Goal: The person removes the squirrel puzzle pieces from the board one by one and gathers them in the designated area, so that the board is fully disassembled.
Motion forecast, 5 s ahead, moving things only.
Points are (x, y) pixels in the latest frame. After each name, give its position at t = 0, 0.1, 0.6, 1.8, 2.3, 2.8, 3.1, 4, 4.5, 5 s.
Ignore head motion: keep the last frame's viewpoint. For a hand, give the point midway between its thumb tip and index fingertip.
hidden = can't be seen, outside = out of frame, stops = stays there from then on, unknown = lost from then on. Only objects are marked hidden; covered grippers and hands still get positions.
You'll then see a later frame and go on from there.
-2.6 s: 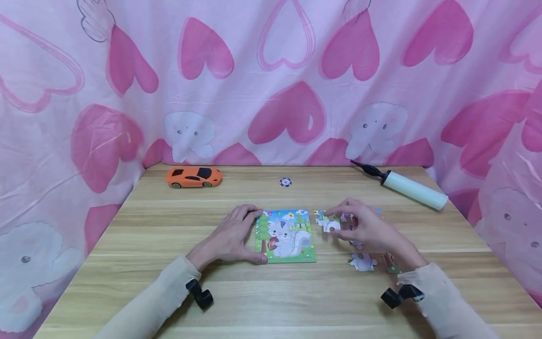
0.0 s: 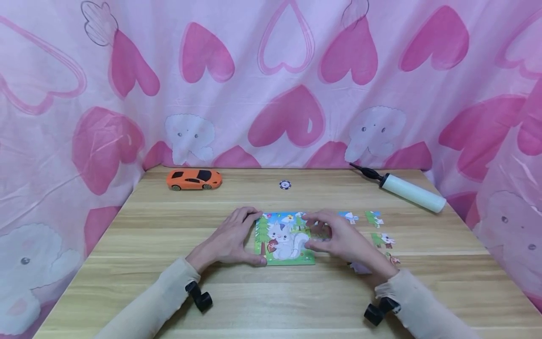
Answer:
green and white corner puzzle piece: (303, 254) (303, 254) (302, 251) (300, 249) (301, 248) (303, 242) (307, 235) (330, 225) (335, 245) (332, 263)
right hand: (305, 233) (302, 237) (299, 248) (300, 250) (300, 250) (303, 243) (308, 235) (331, 226) (335, 246) (333, 264)

